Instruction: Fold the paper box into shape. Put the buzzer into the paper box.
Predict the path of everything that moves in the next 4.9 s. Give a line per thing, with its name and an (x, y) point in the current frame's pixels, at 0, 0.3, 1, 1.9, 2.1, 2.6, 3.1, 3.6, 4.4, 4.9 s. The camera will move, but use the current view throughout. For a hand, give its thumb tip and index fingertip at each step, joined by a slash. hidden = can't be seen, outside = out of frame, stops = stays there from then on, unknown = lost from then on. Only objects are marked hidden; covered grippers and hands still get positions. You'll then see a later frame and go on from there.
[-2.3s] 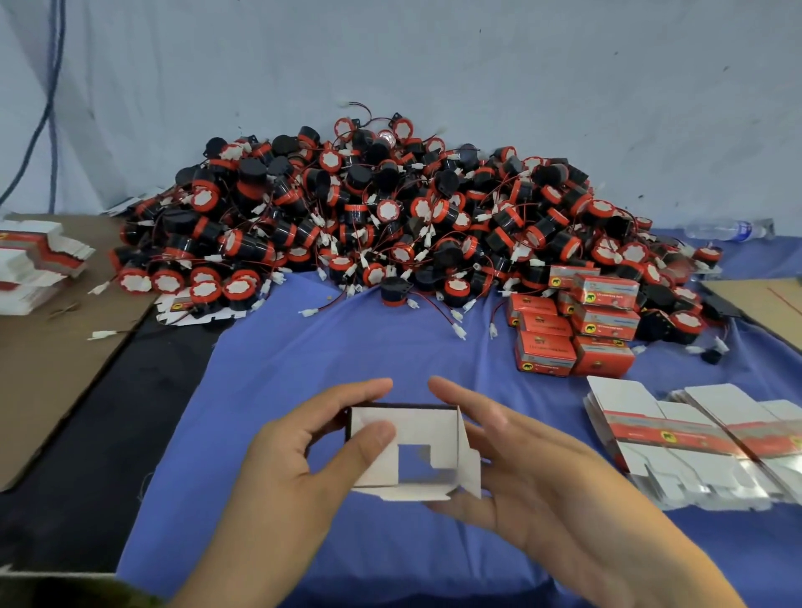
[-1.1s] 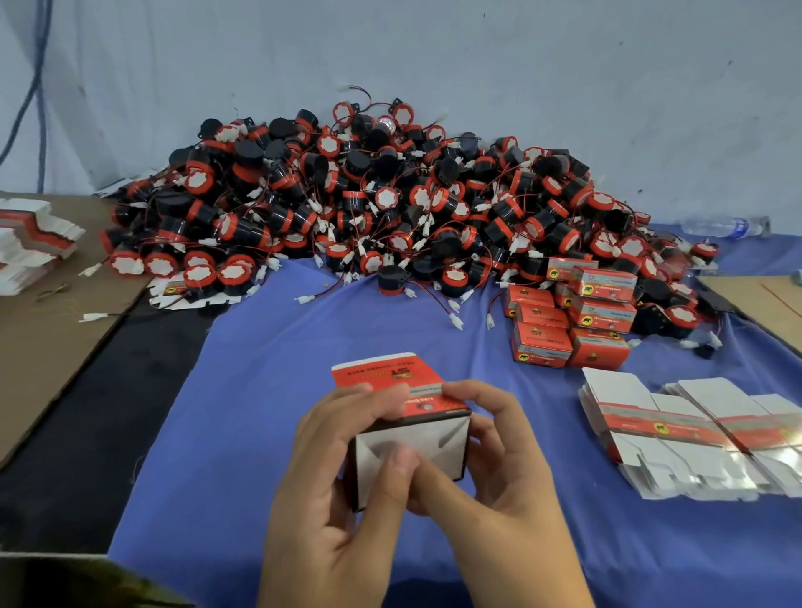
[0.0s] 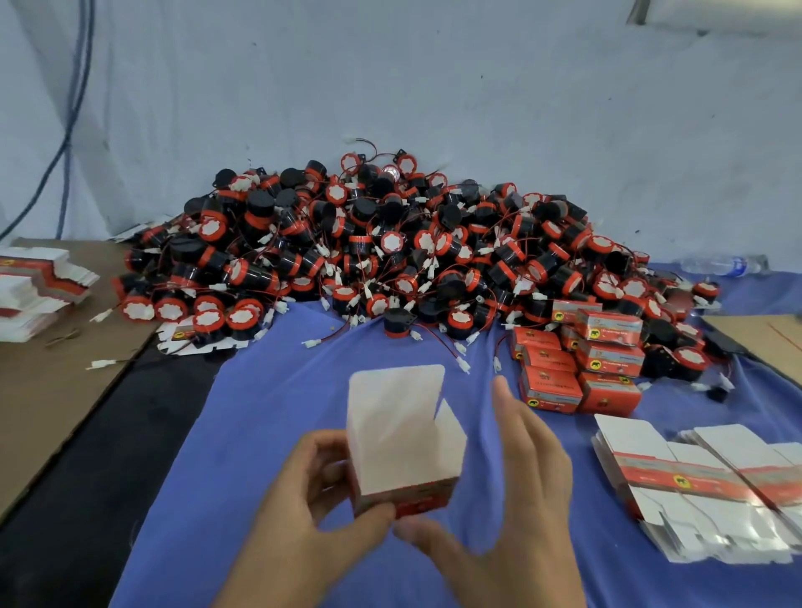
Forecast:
red paper box: (403, 458) (403, 496) hidden (409, 503) (409, 503) (409, 503) (391, 489) (392, 490) (399, 485) (413, 497)
black and red wired buzzer: (397, 322) (397, 322) (396, 317) (388, 410) (401, 454) (396, 501) hidden hidden hidden (408, 499)
left hand: (392, 528)/(372, 453) (376, 487)/(373, 465) (390, 323)/(383, 301) (399, 437)/(389, 373) (413, 479)/(404, 442) (383, 534)/(397, 507) outside/(399, 549) (380, 574)/(406, 503) (385, 596)/(406, 533) (373, 601)/(417, 521)
right hand: (391, 524)/(475, 387) (410, 517)/(417, 474) (396, 335)/(403, 322) (494, 340)/(521, 307) (474, 386)/(454, 376) (440, 442)/(453, 474) (402, 474)/(399, 479) (389, 476)/(382, 479) (383, 498)/(384, 520) (435, 481)/(439, 458)

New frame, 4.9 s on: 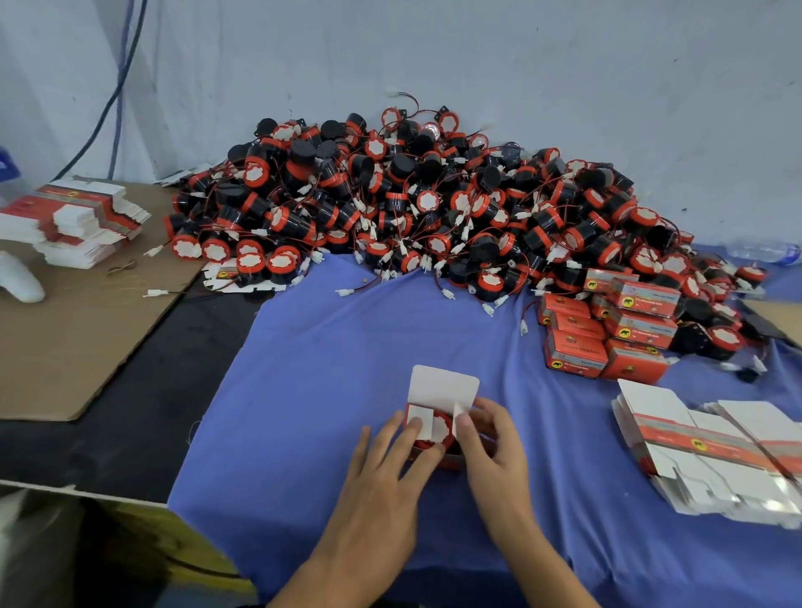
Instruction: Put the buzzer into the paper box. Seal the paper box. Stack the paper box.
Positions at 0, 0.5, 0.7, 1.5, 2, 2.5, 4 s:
red paper box: (440, 426) (431, 434) (430, 429) (420, 440) (420, 439) (450, 422) (570, 291)
red paper box: (695, 441) (695, 441) (695, 441) (695, 441) (695, 441) (695, 441) (677, 429)
left hand: (396, 512)/(440, 450) (442, 475)/(426, 418) (422, 454)/(423, 421) (412, 445)/(423, 417) (393, 476)/(415, 426) (437, 438)/(441, 394) (654, 422)/(652, 401)
right hand: (459, 418)/(465, 397) (456, 446)/(449, 416) (445, 448)/(448, 404) (439, 447)/(432, 416) (437, 454)/(430, 420) (461, 450)/(472, 401) (697, 425)/(692, 394)

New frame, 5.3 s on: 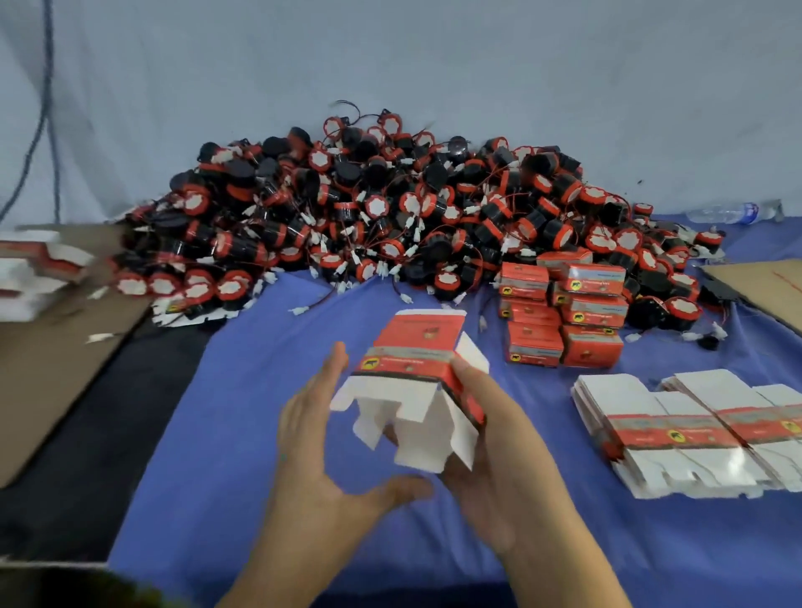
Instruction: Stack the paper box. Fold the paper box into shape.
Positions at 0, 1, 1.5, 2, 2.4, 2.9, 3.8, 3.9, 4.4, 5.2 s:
red paper box: (414, 382) (342, 452) (351, 472) (343, 485) (375, 474) (363, 449) (378, 456) (385, 453) (398, 459) (386, 469)
left hand: (438, 496)/(350, 351) (288, 538)/(280, 404) (274, 541)/(292, 404) (295, 499)/(288, 430) (336, 538)/(327, 449) (310, 486)/(295, 428) (278, 484)/(274, 458) (286, 493)/(280, 458) (290, 488)/(309, 439) (354, 515)/(346, 453)
right hand: (447, 363)/(413, 357) (350, 461)/(333, 397) (354, 483)/(348, 441) (347, 504)/(333, 439) (362, 522)/(366, 450) (323, 540)/(369, 453) (317, 527)/(375, 405) (335, 517)/(385, 405) (304, 547)/(388, 384) (378, 527)/(380, 473)

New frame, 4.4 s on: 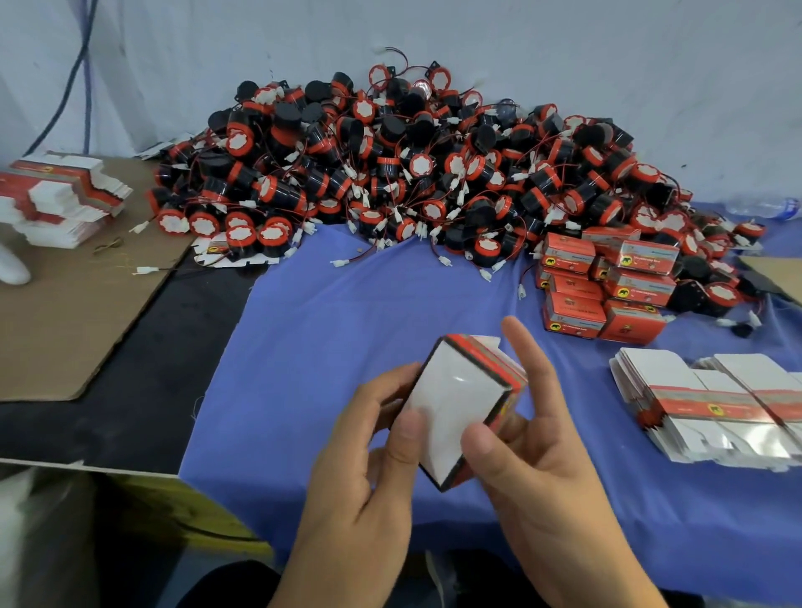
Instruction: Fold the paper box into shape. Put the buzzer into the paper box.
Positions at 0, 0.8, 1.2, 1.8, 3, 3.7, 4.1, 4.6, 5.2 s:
red paper box: (461, 404) (419, 421) (413, 417) (413, 417) (413, 417) (413, 417) (413, 417) (413, 411) (404, 397)
black and red wired buzzer: (486, 249) (486, 249) (486, 249) (482, 241) (446, 223) (415, 308) (427, 389) (408, 408) hidden
left hand: (421, 403)/(424, 365) (410, 453)/(403, 396) (409, 293)/(418, 277) (480, 257)/(478, 238) (462, 239)/(453, 196) (430, 339)/(426, 275) (419, 419)/(443, 368) (411, 428)/(418, 403) (397, 433)/(386, 366)
right hand: (450, 451)/(501, 321) (432, 465)/(434, 418) (485, 313)/(485, 305) (484, 261)/(480, 240) (457, 237)/(439, 250) (506, 212)/(539, 205) (493, 307)/(506, 306) (442, 362)/(445, 364) (387, 391)/(380, 396)

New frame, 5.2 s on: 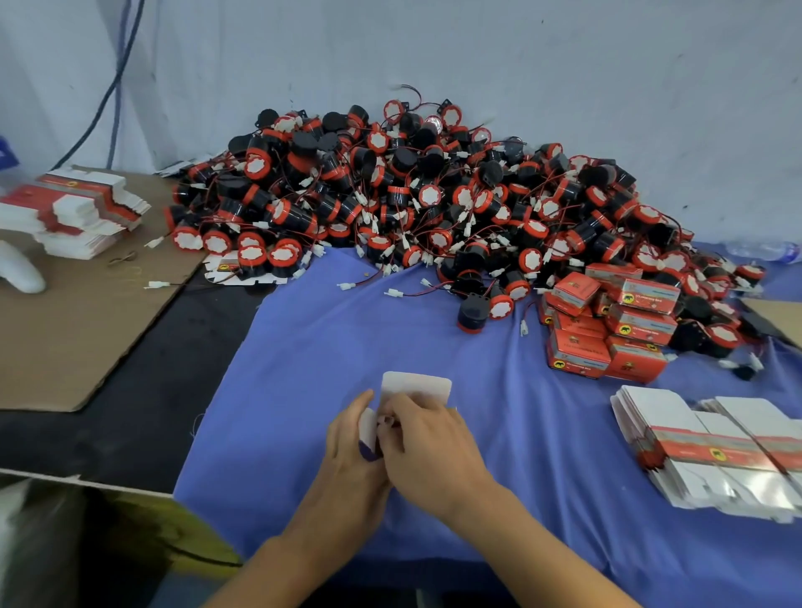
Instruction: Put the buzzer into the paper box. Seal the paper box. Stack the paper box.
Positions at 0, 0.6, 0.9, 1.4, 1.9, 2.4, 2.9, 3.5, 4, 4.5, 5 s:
red paper box: (403, 424) (403, 425) (406, 428) (410, 428) (417, 436) (413, 445) (408, 449) (409, 449) (410, 445) (545, 331) (579, 309)
left hand: (396, 462)/(389, 394) (393, 462)/(405, 423) (392, 464)/(408, 423) (394, 468)/(414, 438) (397, 460)/(389, 424) (387, 450)/(366, 414) (390, 452)/(397, 415) (389, 464)/(395, 427) (399, 492)/(385, 449) (520, 346)/(531, 308) (565, 307)/(565, 289)
right hand: (388, 420)/(381, 424) (383, 416)/(386, 435) (383, 421)/(388, 434) (387, 448)/(386, 465) (459, 426)/(448, 419) (432, 462)/(429, 428) (420, 469)/(422, 427) (433, 471)/(418, 428) (450, 509)/(428, 427) (549, 371)/(590, 323) (566, 316)/(579, 308)

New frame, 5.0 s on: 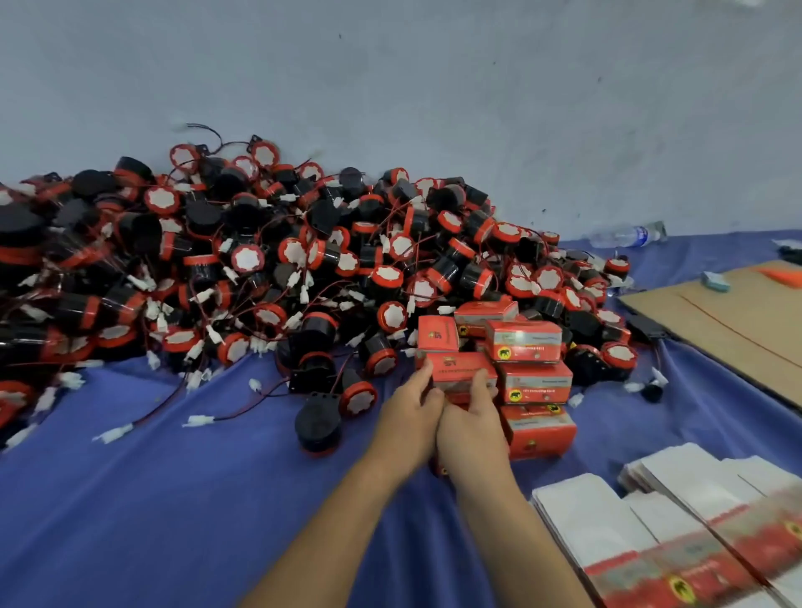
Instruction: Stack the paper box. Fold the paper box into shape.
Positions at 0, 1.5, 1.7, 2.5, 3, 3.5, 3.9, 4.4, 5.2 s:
red paper box: (664, 570) outside outside hidden hidden hidden hidden hidden hidden
left hand: (437, 387)/(434, 357) outside outside unknown
right hand: (441, 399)/(456, 378) outside/(597, 590) outside unknown

